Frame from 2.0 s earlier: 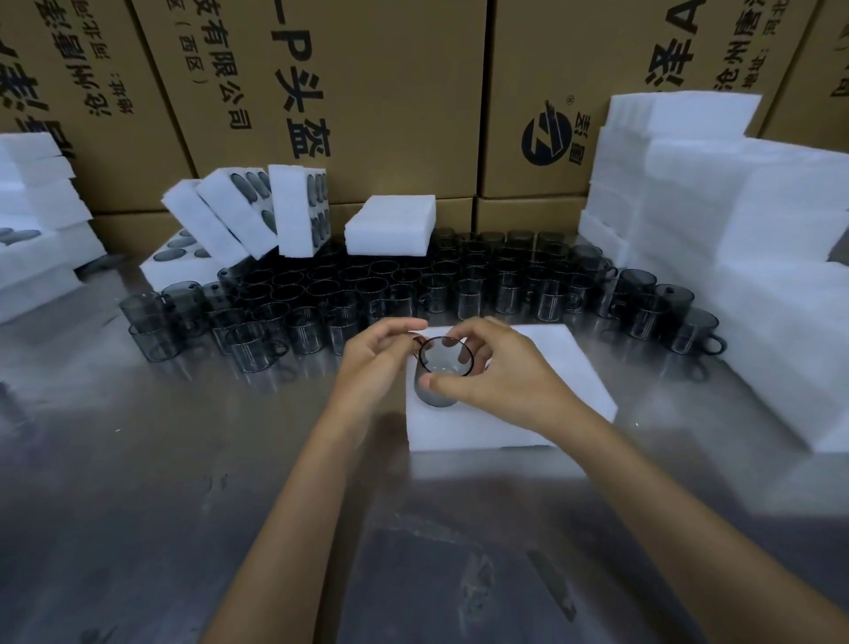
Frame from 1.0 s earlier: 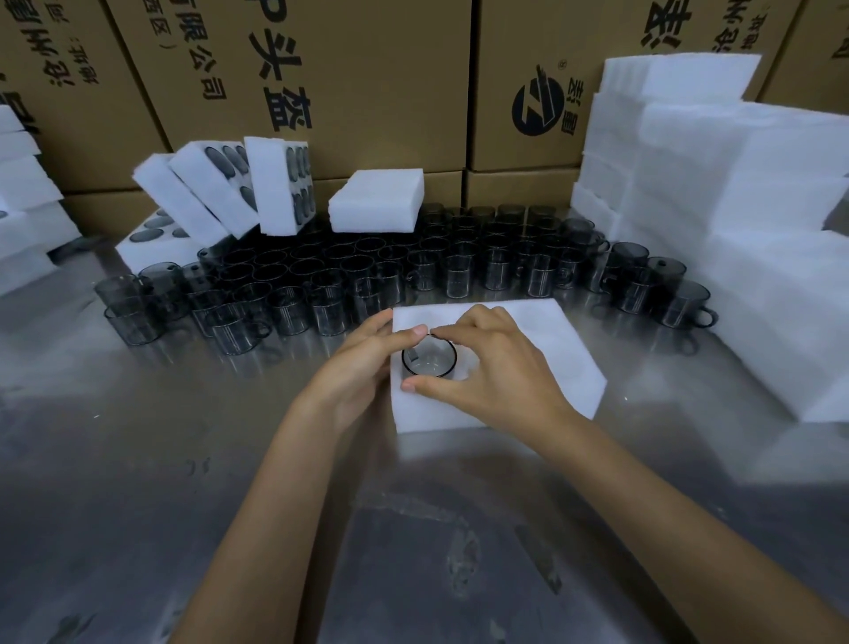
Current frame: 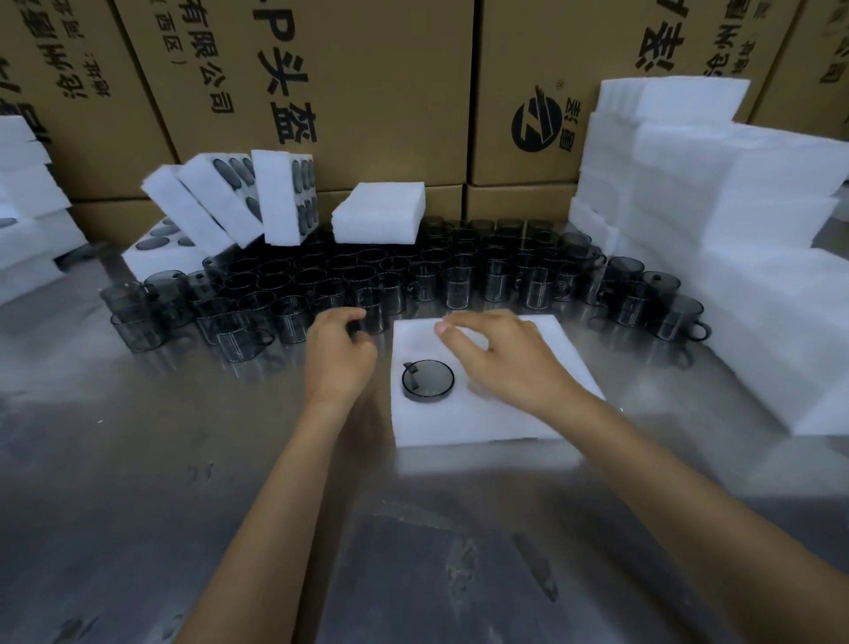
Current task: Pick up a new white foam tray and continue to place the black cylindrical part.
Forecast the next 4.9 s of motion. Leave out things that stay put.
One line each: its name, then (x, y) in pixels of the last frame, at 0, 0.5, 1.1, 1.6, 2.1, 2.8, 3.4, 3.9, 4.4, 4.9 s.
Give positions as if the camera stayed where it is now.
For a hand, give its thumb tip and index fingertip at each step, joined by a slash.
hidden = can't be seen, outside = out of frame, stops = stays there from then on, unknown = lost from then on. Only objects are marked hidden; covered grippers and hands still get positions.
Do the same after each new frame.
smoky black glass mug: (367, 309) (381, 284) (516, 329) (515, 355) (513, 365) (516, 372) (514, 374) (539, 371) stops
smoky black glass mug: (458, 287) (458, 287) (458, 287) (458, 287) (458, 287) (458, 287) (458, 287) (464, 286) (532, 291) (561, 361)
left hand: (356, 335)/(362, 310) (383, 301)/(389, 299) (507, 345)/(483, 276) (514, 391)/(495, 333) (517, 402)/(484, 343) (498, 382)/(493, 348) (487, 354)/(490, 350) (460, 300)/(454, 298) (536, 322)/(526, 299) (577, 382)/(551, 327)
right hand: (439, 327)/(440, 322) (508, 316)/(500, 305) (490, 364)/(493, 318) (501, 396)/(486, 346) (509, 356)/(495, 333) (521, 378)/(493, 349) (505, 361)/(491, 347) (554, 314)/(541, 307) (556, 300)/(557, 271) (568, 339)/(570, 346)

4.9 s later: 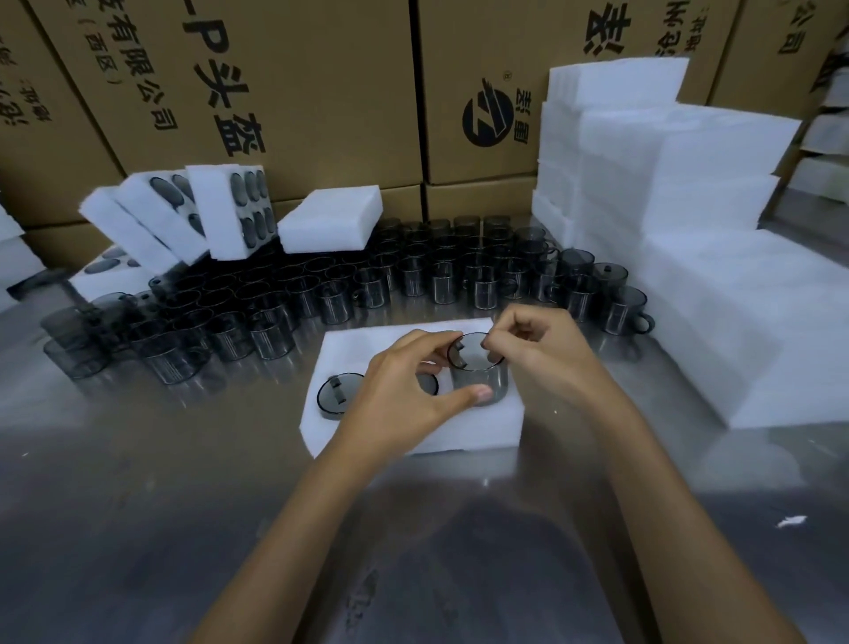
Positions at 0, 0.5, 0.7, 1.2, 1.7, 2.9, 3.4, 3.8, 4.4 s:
smoky black glass mug: (478, 368) (476, 378) (476, 383) stops
smoky black glass mug: (483, 288) (483, 288) (483, 288) (483, 288) (483, 288) (465, 313) (468, 325) (468, 335) (467, 339)
left hand: (489, 390)/(467, 332) (478, 377)/(465, 345) (474, 385)/(462, 361) (473, 385)/(458, 361) (470, 315)/(478, 295) (452, 316)/(463, 304) (450, 337)/(458, 323) (466, 329)/(465, 297) (466, 341)/(466, 322)
right hand: (487, 343)/(489, 350) (463, 345)/(483, 363) (472, 352)/(480, 357) (475, 361)/(469, 346) (525, 326)/(519, 323) (495, 301)/(487, 322) (483, 325)/(486, 296) (482, 342)/(474, 307) (479, 348)/(471, 321)

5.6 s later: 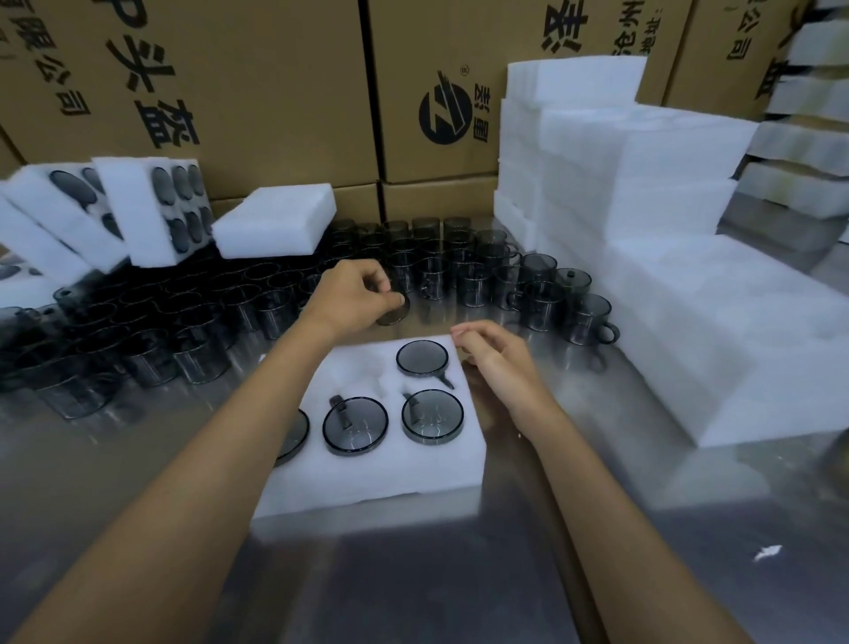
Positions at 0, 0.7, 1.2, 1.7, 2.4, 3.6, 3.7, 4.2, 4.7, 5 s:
smoky black glass mug: (422, 359) (422, 359) (422, 359) (422, 359) (422, 359) (422, 359) (422, 359) (422, 359) (422, 359) (406, 366)
smoky black glass mug: (390, 303) (348, 344) (355, 352) (360, 365) stops
smoky black glass mug: (276, 313) (276, 313) (276, 313) (276, 313) (275, 313) (258, 363) (258, 359) (255, 368) (259, 379) (256, 379)
left hand: (402, 299)/(384, 300) (330, 359)/(331, 338) (355, 356)/(361, 313) (361, 379)/(370, 334) (275, 324)/(269, 300) (263, 377)/(294, 315) (259, 379)/(299, 313) (287, 377)/(319, 332) (284, 377)/(300, 340) (283, 376)/(296, 349)
right hand: (456, 332)/(446, 332) (372, 351)/(376, 326) (373, 357)/(372, 329) (375, 370)/(364, 343) (455, 320)/(440, 329) (290, 331)/(315, 350) (291, 341)/(312, 357) (290, 355)/(306, 341) (297, 374)/(306, 349) (309, 359)/(324, 341)

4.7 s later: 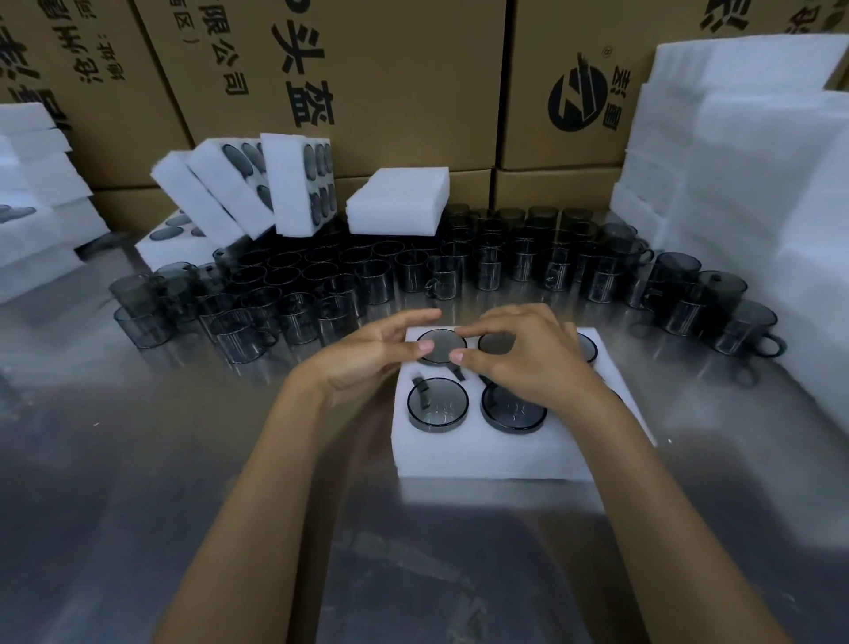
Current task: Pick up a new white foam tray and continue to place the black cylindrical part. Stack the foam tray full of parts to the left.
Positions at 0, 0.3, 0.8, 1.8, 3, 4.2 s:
white foam tray: (512, 405) (512, 405) (484, 416) (98, 440) (64, 402) (64, 402)
smoky black glass mug: (438, 404) (438, 404) (408, 414) (2, 452) outside outside
smoky black glass mug: (513, 406) (513, 406) (479, 415) (89, 441) (12, 407) (12, 407)
smoky black glass mug: (570, 411) (570, 411) (559, 412) (165, 432) (78, 406) (78, 406)
smoky black glass mug: (584, 348) (569, 353) (546, 361) (198, 373) (134, 353) (134, 353)
smoky black glass mug: (496, 343) (496, 343) (480, 355) (145, 377) (77, 354) (77, 354)
smoky black glass mug: (440, 348) (440, 347) (431, 354) (76, 383) (21, 354) (21, 354)
left hand: (435, 350)/(444, 316) (433, 349)/(437, 324) (441, 346)/(427, 316) (272, 395)/(291, 313) (511, 354)/(545, 314) (819, 151)/(819, 121)
right hand: (448, 348)/(453, 326) (463, 335)/(470, 319) (551, 356)/(552, 362) (488, 351)/(445, 381) (533, 373)/(513, 394) outside/(843, 121)

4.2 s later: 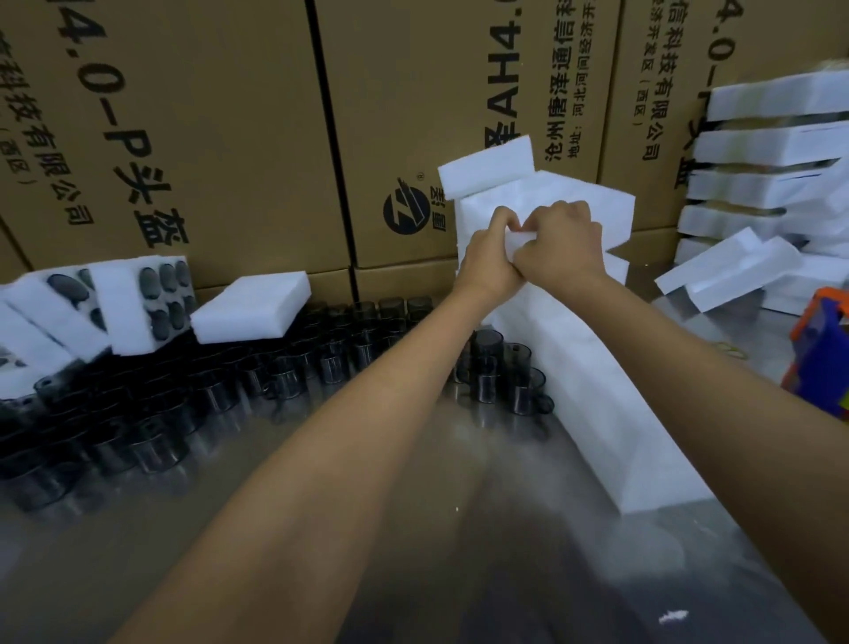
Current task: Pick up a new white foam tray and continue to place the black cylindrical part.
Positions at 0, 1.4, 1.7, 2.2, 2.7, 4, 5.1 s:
white foam tray: (550, 219) (231, 509) (206, 503) stops
smoky black glass mug: (157, 441) (157, 441) (157, 440) (150, 413) (221, 425) (218, 428) (226, 438)
left hand: (519, 258)/(514, 237) (184, 457)/(197, 465) (146, 463)/(131, 427) (162, 436)/(148, 430) (219, 453)/(200, 387) (216, 436)/(202, 401) (205, 440)/(210, 420)
right hand: (528, 237)/(530, 236) (387, 442)/(364, 437) (434, 426)/(417, 410) (431, 427)/(411, 418) (246, 418)/(230, 364) (238, 441)/(237, 431) (267, 443)/(245, 417)

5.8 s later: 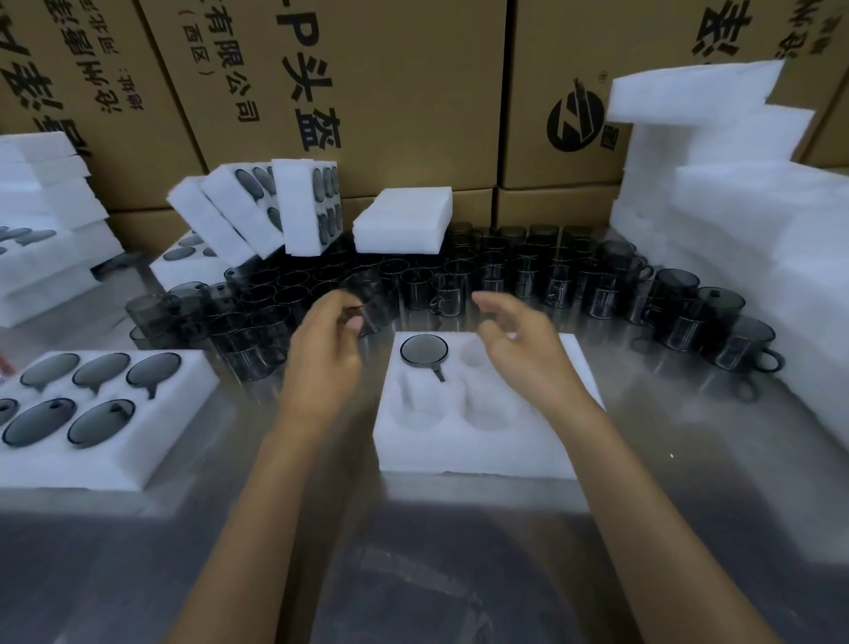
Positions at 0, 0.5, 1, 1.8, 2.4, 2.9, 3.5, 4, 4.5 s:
smoky black glass mug: (367, 305) (475, 348) (493, 329) (491, 344) (484, 351) (471, 360) (471, 360) hidden hidden
smoky black glass mug: (245, 356) (245, 356) (245, 356) (245, 356) (245, 356) (245, 356) (281, 349) (508, 328) (504, 346)
left hand: (354, 320)/(367, 312) (462, 347)/(466, 334) (476, 334)/(491, 295) (482, 336)/(477, 305) (476, 351)/(474, 325) (420, 324)/(420, 296) (273, 351)/(270, 348) (502, 336)/(501, 331) (495, 355)/(495, 344)
right hand: (483, 321)/(469, 290) (504, 329)/(485, 325) (513, 346)/(519, 339) (514, 338)/(501, 320) (501, 352)/(489, 336) (517, 347)/(510, 324) (540, 357)/(530, 329) (553, 311)/(537, 295) (519, 337)/(517, 310)

